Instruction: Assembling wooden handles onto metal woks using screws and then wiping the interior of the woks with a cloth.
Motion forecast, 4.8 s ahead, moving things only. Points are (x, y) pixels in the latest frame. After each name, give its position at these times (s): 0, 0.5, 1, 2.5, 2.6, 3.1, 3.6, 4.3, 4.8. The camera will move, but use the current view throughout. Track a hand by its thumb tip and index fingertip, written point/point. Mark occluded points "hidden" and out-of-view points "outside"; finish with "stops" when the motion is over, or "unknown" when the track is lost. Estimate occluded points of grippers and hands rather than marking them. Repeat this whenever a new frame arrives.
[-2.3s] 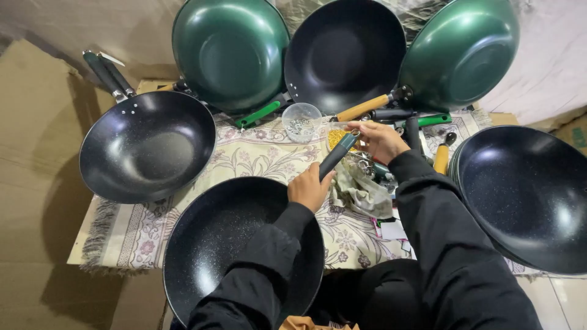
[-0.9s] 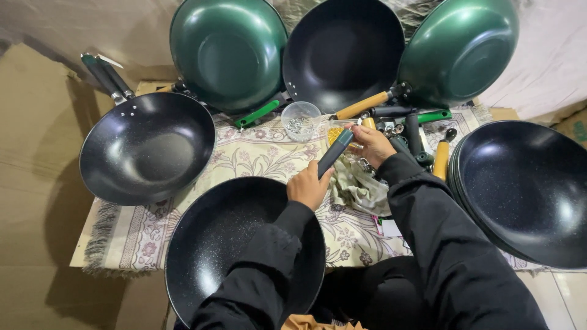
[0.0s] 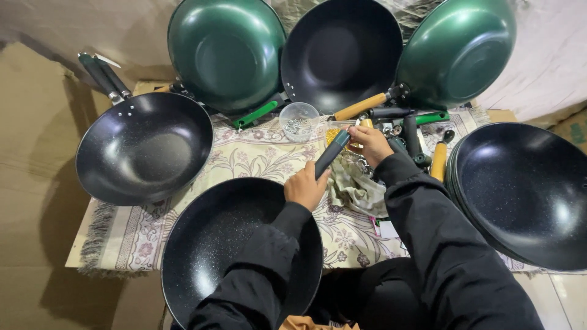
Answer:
black speckled wok with dark green-tipped handle: (241, 254) (242, 254) (243, 253) (239, 237) (240, 233) (249, 227) stops
left hand: (329, 173)/(314, 173) (329, 173)/(314, 175) (328, 174)/(314, 174) (341, 196)/(333, 187) (344, 199)/(337, 188) (335, 139)/(339, 138) (334, 137)/(333, 137) (345, 123)/(344, 125) (342, 121)/(340, 120)
right hand: (347, 126)/(344, 130) (347, 127)/(344, 125) (348, 126)/(343, 126) (378, 157)/(383, 161) (379, 159)/(381, 155) (346, 138)/(348, 135) (345, 134)/(346, 137) (344, 129)/(347, 127) (368, 126)/(367, 125)

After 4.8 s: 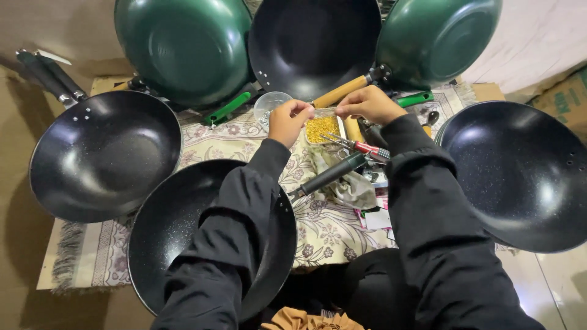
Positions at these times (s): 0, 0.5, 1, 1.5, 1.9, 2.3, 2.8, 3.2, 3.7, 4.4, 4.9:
pink and white paper tag: hidden hidden hidden hidden hidden hidden hidden (346, 112) (326, 111) (326, 125) (319, 130)
thin clear tag string: (325, 108) (352, 108) (377, 108) hidden hidden hidden hidden hidden hidden hidden hidden
left hand: (312, 109)/(311, 109) (330, 121)/(330, 121) (374, 142)/(371, 140) (396, 199)/(400, 195) (400, 198)/(398, 196) (414, 200)/(407, 202) (392, 161)/(389, 159) (336, 119)/(333, 114) (326, 123)/(317, 118) (328, 129)/(321, 110) (309, 118)/(304, 100)
right hand: (340, 113)/(340, 111) (368, 104)/(369, 104) (380, 93)/(387, 99) (395, 85)/(403, 93) (391, 87)/(400, 96) (389, 88)/(398, 97) (406, 79)/(408, 85) (374, 86)/(378, 87) (343, 109)/(344, 107) (339, 112)/(337, 104) (332, 112)/(332, 109)

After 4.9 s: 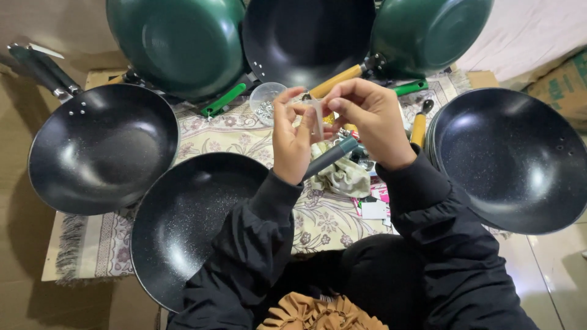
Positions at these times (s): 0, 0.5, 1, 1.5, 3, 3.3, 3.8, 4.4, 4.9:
left hand: (305, 107)/(299, 88) (296, 110)/(311, 107) (315, 115)/(319, 107) (315, 116)/(320, 106) (311, 115)/(315, 99) (307, 119)/(314, 102) (307, 114)/(317, 104) (311, 113)/(315, 103) (314, 116)/(314, 105)

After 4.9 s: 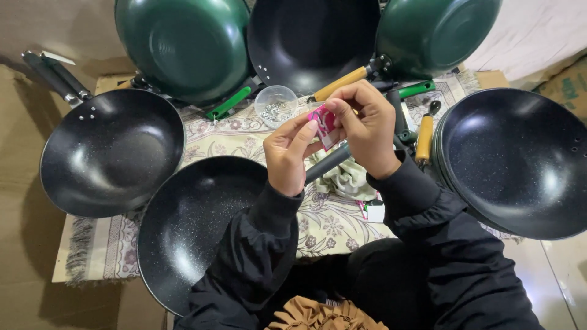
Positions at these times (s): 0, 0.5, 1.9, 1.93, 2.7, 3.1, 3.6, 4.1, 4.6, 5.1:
pink and white paper tag: (324, 125) (324, 128) (321, 134) (322, 135) (318, 135) (311, 130) (283, 121) (303, 128) (303, 142) (305, 145)
thin clear tag string: hidden hidden hidden hidden hidden hidden (301, 113) (308, 115) (307, 119) (307, 124)
left hand: (315, 121)/(314, 110) (316, 122)/(317, 112) (308, 120)/(310, 115) (308, 120)/(310, 115) (309, 122)/(309, 117) (301, 120)/(301, 118) (267, 115)/(270, 114) (295, 120)/(294, 120) (296, 123)/(297, 123) (297, 122)/(299, 123)
right hand: (331, 97)/(331, 104) (327, 101)/(328, 104) (321, 108)/(322, 111) (321, 108)/(322, 111) (319, 107)/(321, 112) (314, 113)/(316, 111) (321, 108)/(321, 108) (322, 113)/(323, 110) (310, 134)/(311, 129) (317, 127)/(323, 121)

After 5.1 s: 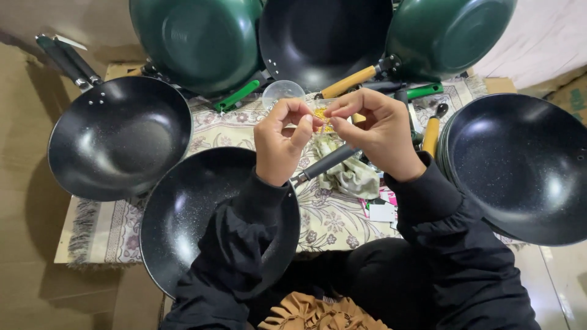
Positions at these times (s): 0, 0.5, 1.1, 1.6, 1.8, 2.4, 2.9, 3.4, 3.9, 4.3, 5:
black speckled wok with dark green-tipped handle: (220, 225) (220, 225) (220, 225) (220, 225) (220, 225) (224, 230) (236, 256) (243, 256) (238, 251) stops
pink and white paper tag: (317, 139) (319, 142) (326, 140) (342, 138) (370, 144) (375, 155) hidden hidden hidden hidden hidden
thin clear tag string: (320, 117) (320, 114) (332, 117) (343, 120) hidden hidden hidden hidden hidden hidden hidden
left hand: (311, 115)/(312, 116) (312, 117)/(314, 118) (322, 120)/(323, 118) (332, 124)/(329, 119) (352, 141)/(346, 133) (350, 165)/(346, 146) (342, 157)/(332, 143) (351, 131)/(346, 122) (350, 119)/(345, 123) (351, 117)/(353, 114) (351, 121)/(349, 118)
right hand: (330, 122)/(336, 116) (327, 120)/(333, 111) (329, 119)/(331, 108) (348, 118)/(350, 111) (378, 129)/(378, 125) (376, 145)/(377, 144) (358, 133)/(359, 128) (354, 127)/(355, 127) (353, 122)/(355, 124) stops

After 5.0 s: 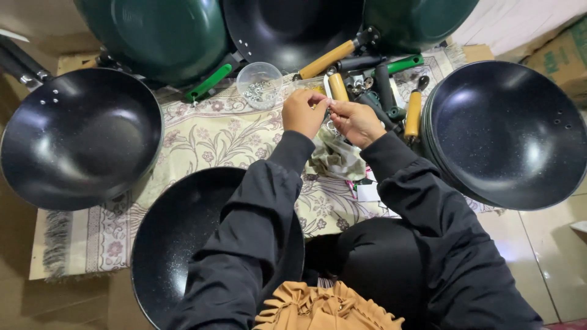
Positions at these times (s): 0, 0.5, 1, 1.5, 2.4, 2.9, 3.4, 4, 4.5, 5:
left hand: (328, 103)/(325, 100) (327, 101)/(327, 99) (326, 101)/(323, 99) (324, 97)/(322, 100) (316, 84)/(317, 93) (324, 89)/(321, 85) (324, 92)/(315, 83) (327, 93)/(314, 82) (331, 95)/(318, 86) (332, 96)/(322, 92)
right hand: (331, 104)/(331, 104) (328, 103)/(329, 103) (329, 103)/(332, 104) (328, 104)/(331, 105) (328, 96)/(340, 88) (331, 90)/(341, 84) (333, 90)/(341, 84) (331, 94)/(332, 84) (335, 96)/(339, 85) (336, 98)/(340, 84)

